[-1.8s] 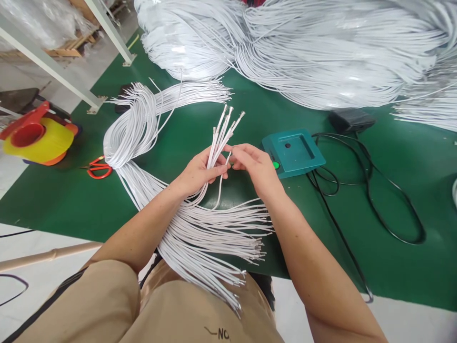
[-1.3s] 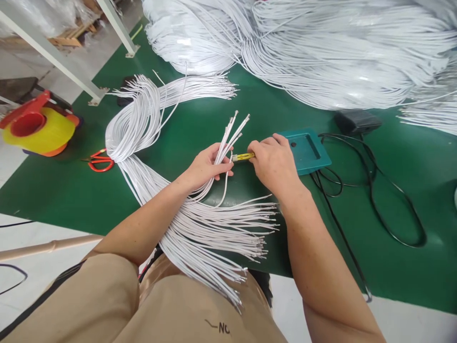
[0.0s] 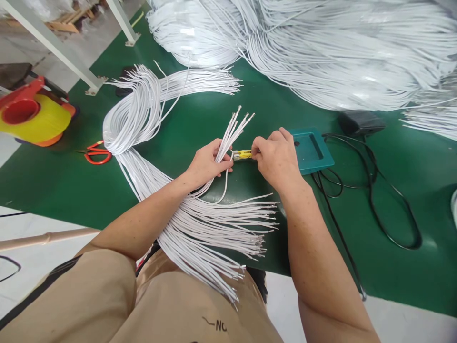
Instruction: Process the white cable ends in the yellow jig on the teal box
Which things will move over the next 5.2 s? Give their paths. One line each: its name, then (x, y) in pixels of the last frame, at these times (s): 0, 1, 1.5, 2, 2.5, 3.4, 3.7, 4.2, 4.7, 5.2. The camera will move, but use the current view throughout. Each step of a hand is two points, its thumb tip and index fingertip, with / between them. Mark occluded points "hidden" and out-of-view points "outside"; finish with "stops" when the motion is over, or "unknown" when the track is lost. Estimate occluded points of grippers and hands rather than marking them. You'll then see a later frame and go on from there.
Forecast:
left hand: (233, 165)/(231, 152) (231, 160)/(230, 149) (234, 151)/(232, 156) (241, 163)/(240, 157) (238, 160)/(231, 156) (238, 158)/(228, 151) (240, 159)/(240, 145) (237, 157)/(236, 146) (237, 163)/(232, 152) (236, 166)/(232, 155)
right hand: (261, 150)/(252, 155) (240, 156)/(237, 156) (211, 197)/(219, 206) (248, 138)/(251, 148) (240, 145)/(236, 147) (243, 140)/(239, 149) (242, 152)/(242, 156) (245, 151)/(240, 157) (258, 154)/(251, 155) (267, 143)/(269, 131)

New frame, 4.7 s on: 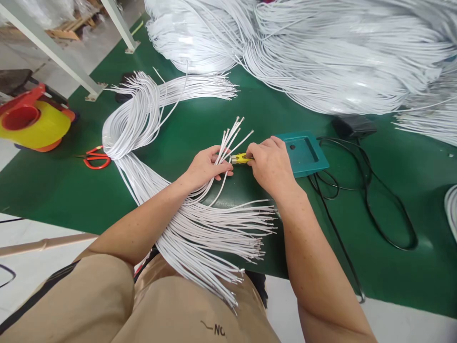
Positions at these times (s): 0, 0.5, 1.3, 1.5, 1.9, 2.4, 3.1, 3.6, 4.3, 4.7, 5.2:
left hand: (234, 167)/(230, 155) (234, 169)/(229, 159) (229, 155)/(228, 151) (232, 164)/(229, 156) (236, 166)/(223, 162) (237, 165)/(220, 159) (236, 163)/(227, 154) (232, 160)/(232, 150) (233, 169)/(229, 157) (233, 169)/(229, 158) (229, 154)/(226, 159)
right hand: (255, 157)/(248, 158) (263, 147)/(265, 135) (211, 198)/(223, 207) (240, 152)/(241, 164) (233, 152)/(233, 158) (236, 151)/(238, 158) (239, 146)/(236, 158) (240, 154)/(236, 159) (255, 154)/(248, 157) (269, 143)/(277, 128) (214, 189)/(216, 191)

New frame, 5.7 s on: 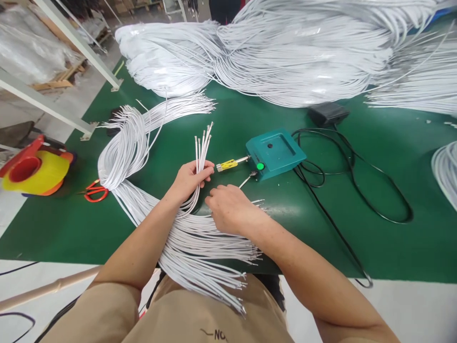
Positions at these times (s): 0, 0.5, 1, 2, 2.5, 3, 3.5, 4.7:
small bunch of white cables: (200, 166) (217, 166) (213, 170) (210, 172) (202, 164) (201, 169) (200, 168) (205, 163)
left hand: (215, 169)/(214, 168) (231, 175)/(230, 170) (233, 175)/(227, 170) (223, 179)/(217, 171) (220, 166)/(211, 166) (221, 170)/(209, 170) (218, 167)/(210, 165) (217, 165)/(215, 156)
right hand: (216, 209)/(214, 209) (217, 207)/(208, 206) (206, 216)/(200, 221) (215, 188)/(219, 192) (216, 158)/(215, 159) (219, 159)/(218, 165) (218, 157)/(218, 164) (240, 157)/(235, 160)

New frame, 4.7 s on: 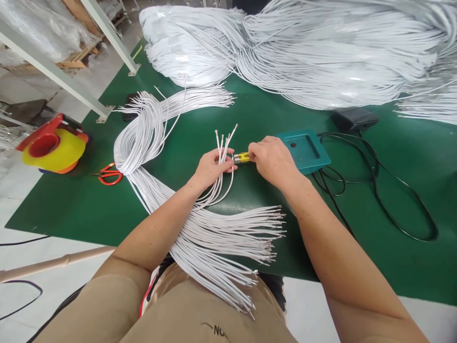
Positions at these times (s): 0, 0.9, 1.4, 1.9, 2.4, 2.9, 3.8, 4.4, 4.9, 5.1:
left hand: (235, 162)/(232, 152) (231, 163)/(227, 154) (229, 153)/(231, 153) (242, 169)/(232, 167) (242, 165)/(225, 166) (239, 165)/(233, 156) (234, 165)/(233, 151) (236, 171)/(232, 157) stops
right hand: (259, 155)/(252, 158) (259, 150)/(259, 138) (226, 195)/(230, 204) (242, 153)/(243, 158) (249, 142)/(245, 158) (244, 149)/(239, 156) (249, 155)/(244, 154) (260, 158)/(251, 159) (265, 146)/(265, 134) (271, 144)/(274, 129)

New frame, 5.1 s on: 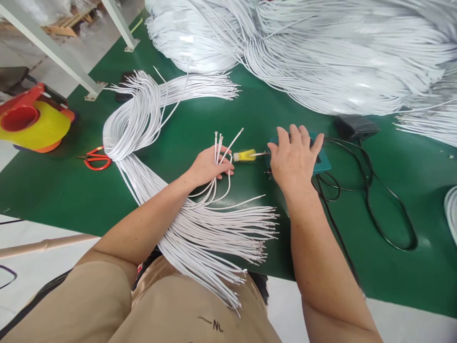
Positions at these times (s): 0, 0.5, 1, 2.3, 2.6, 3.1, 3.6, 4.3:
small bunch of white cables: (218, 159) (217, 154) (227, 166) (223, 160) (224, 159) (222, 157) (223, 158) (217, 155)
left hand: (234, 167)/(230, 154) (234, 156)/(232, 154) (239, 159)/(245, 164) (244, 164)/(228, 156) (239, 161)/(240, 144) (235, 160)/(235, 148) (234, 164)/(232, 153) (232, 157)/(228, 146)
right hand: (274, 143)/(279, 128) (218, 192)/(221, 196) (255, 138)/(256, 147) (243, 146)/(250, 165) (240, 151)/(239, 155) (256, 153)/(250, 151) (259, 154)/(253, 157) (238, 161)/(237, 159)

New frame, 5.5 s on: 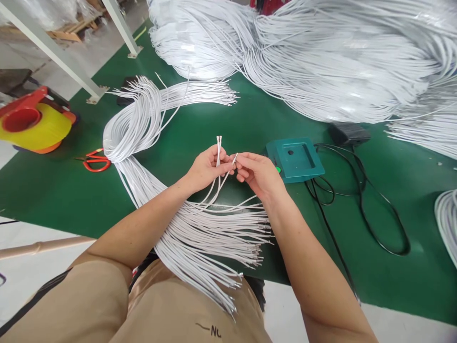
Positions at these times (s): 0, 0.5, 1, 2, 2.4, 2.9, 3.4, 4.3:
left hand: (237, 166)/(221, 161) (238, 167)/(224, 162) (235, 165)/(236, 152) (232, 169)/(230, 157) (229, 165)/(225, 152) (229, 158)/(231, 156) (238, 169)/(223, 166) (238, 164)/(229, 155)
right hand: (235, 156)/(240, 164) (240, 149)/(246, 168) (237, 155)/(235, 163) (257, 153)/(255, 149) (261, 150)/(263, 139) (225, 180)/(228, 188) (237, 155)/(236, 158) (238, 151)/(234, 156)

